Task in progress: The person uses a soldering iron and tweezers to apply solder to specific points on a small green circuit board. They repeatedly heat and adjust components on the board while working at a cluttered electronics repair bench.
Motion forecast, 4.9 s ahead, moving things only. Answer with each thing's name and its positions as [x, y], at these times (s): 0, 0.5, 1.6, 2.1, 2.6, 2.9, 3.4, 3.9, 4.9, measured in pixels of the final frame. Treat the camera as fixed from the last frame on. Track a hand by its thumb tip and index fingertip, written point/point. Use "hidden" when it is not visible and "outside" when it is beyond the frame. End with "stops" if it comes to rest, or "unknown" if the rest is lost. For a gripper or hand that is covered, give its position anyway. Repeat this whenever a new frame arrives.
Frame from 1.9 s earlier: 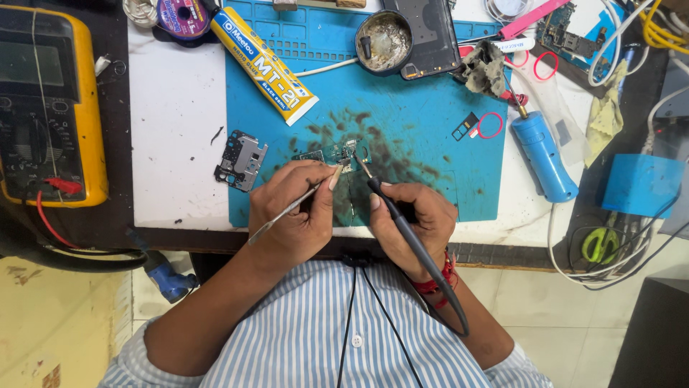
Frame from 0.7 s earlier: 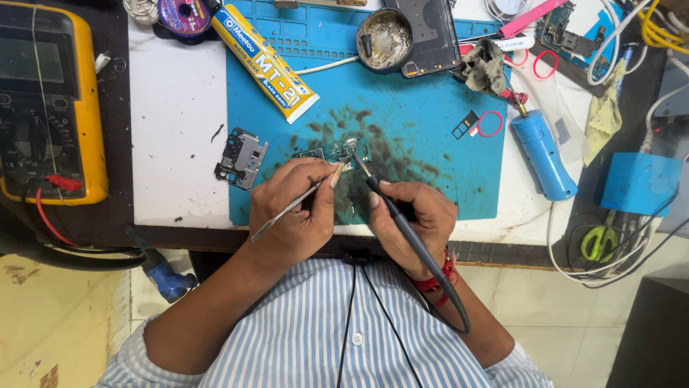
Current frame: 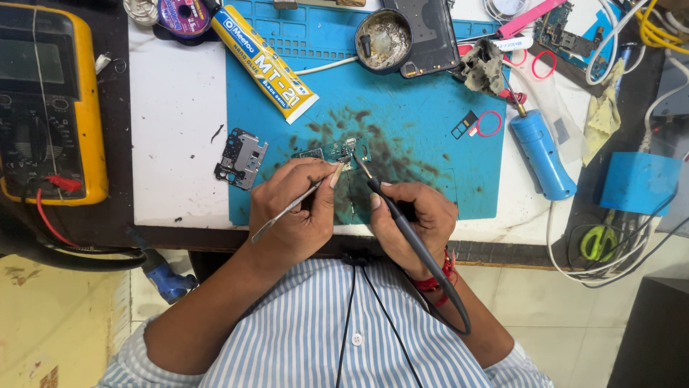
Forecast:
metal tweezers: [298, 200] [299, 200] [296, 204] [297, 204] [290, 192] [295, 190] [298, 192] [292, 193] [289, 160]
small green circuit board: [326, 155] [326, 155] [328, 153] [335, 160] [337, 170] stops
left hand: [332, 176]/[331, 167] [332, 175]/[331, 168] [335, 176]/[333, 169] [335, 174]/[331, 165] [327, 165]/[325, 156] [328, 166]/[326, 157] [327, 166]/[326, 157] [325, 167]/[324, 157] [228, 196]/[227, 158]
right hand: [378, 196]/[388, 189] [377, 194]/[387, 187] [379, 190]/[391, 178] [380, 185]/[393, 173] [378, 184]/[388, 178] stops

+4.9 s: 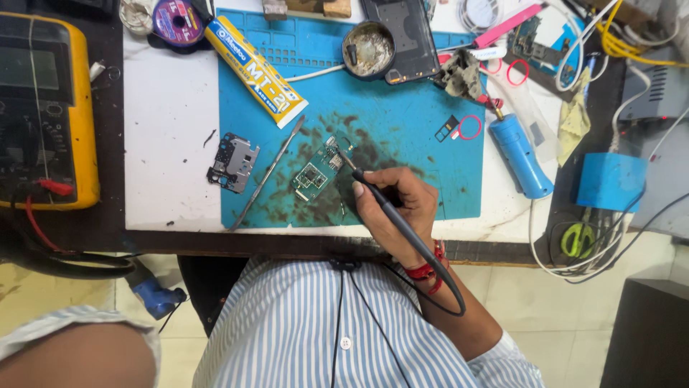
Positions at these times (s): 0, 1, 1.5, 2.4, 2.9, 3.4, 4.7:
left hand: [215, 197]/[215, 158] [298, 226]/[282, 195] [322, 201]/[306, 174] [324, 188]/[312, 154] [324, 190]/[313, 154] [322, 193]/[315, 156] [324, 196]/[316, 159]

